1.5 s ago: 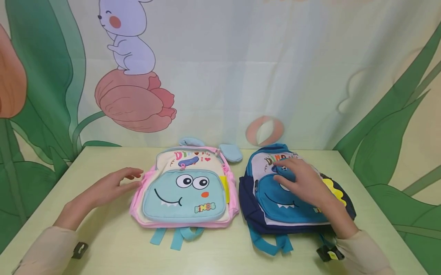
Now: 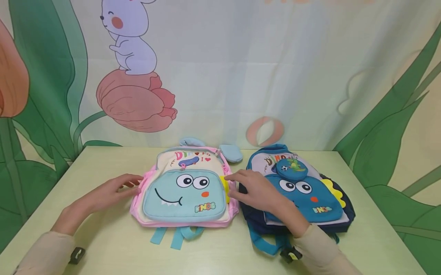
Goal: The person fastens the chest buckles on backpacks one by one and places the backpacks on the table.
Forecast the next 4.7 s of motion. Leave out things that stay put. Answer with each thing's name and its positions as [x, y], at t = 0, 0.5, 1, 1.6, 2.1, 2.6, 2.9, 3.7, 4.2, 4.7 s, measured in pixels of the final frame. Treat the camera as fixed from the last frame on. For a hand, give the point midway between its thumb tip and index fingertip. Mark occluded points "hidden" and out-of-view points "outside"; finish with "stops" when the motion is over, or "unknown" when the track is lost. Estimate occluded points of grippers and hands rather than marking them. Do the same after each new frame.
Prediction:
pink dinosaur backpack: [186, 188] [186, 188] [185, 188] [184, 188] [182, 186] [179, 184] [176, 181] [171, 174] [171, 170] [170, 164]
left hand: [149, 181] [149, 181] [151, 181] [150, 179] [149, 174] [145, 166] [143, 159] [143, 148] [148, 148] [157, 148]
right hand: [227, 183] [220, 187] [217, 192] [216, 193] [215, 193] [211, 194] [207, 196] [201, 199] [197, 195] [194, 192]

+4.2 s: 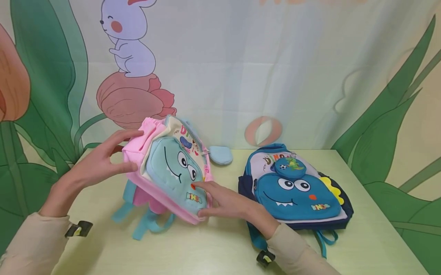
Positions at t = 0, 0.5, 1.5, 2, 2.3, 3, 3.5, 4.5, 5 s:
pink dinosaur backpack: [170, 170] [169, 163] [176, 161] [191, 163] [198, 164] [201, 168] [196, 171] [194, 177] [188, 180]
left hand: [147, 148] [156, 147] [184, 146] [204, 151] [213, 154] [223, 164] [211, 178] [169, 174] [167, 178]
right hand: [196, 194] [193, 190] [189, 188] [217, 176] [227, 159] [226, 163] [229, 167] [230, 183] [225, 186]

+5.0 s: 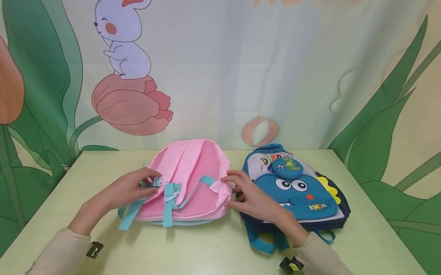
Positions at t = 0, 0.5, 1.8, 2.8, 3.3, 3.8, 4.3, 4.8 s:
left hand: [164, 180] [161, 187] [155, 186] [152, 186] [152, 187] [154, 187] stops
right hand: [222, 187] [218, 189] [197, 182] [163, 189] [172, 191] [173, 192] [173, 193] [175, 190]

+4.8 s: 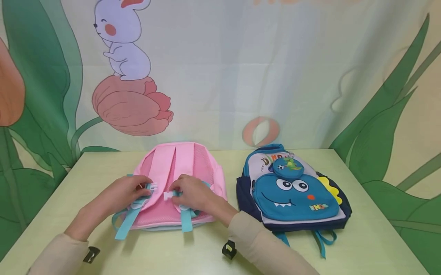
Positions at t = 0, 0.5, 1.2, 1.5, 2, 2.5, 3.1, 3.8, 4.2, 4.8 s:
left hand: [157, 186] [163, 184] [168, 182] [168, 183] [171, 182] [173, 181] [175, 183] [199, 183] [212, 185] [236, 188]
right hand: [175, 191] [179, 183] [182, 180] [183, 180] [181, 180] [181, 179] [184, 182] [209, 174] [228, 172] [255, 171]

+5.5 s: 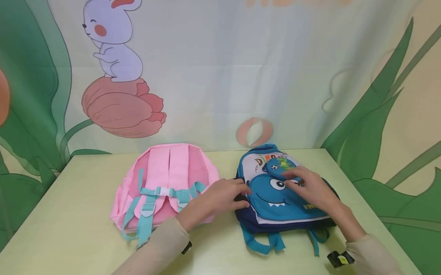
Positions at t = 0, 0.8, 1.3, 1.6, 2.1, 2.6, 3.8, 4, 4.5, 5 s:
blue dinosaur backpack: [286, 189] [286, 189] [286, 190] [286, 191] [290, 188] [296, 187] [300, 180] [299, 179] [294, 177] [289, 175]
left hand: [248, 195] [258, 201] [258, 205] [258, 206] [259, 205] [264, 204] [267, 201] [266, 201] [263, 200] [261, 197]
right hand: [279, 176] [307, 181] [313, 181] [314, 183] [316, 179] [324, 172] [326, 158] [323, 156] [313, 152] [301, 148]

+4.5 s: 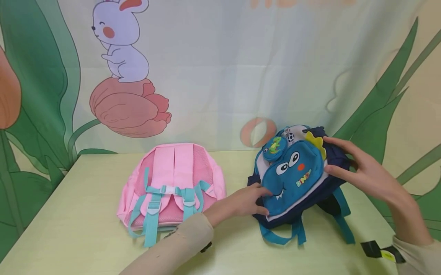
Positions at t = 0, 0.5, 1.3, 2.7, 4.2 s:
blue dinosaur backpack: [298, 176] [293, 174] [283, 172] [285, 175] [271, 172]
left hand: [267, 199] [265, 196] [261, 193] [263, 182] [237, 148]
right hand: [317, 151] [306, 148] [285, 143] [272, 143] [246, 150]

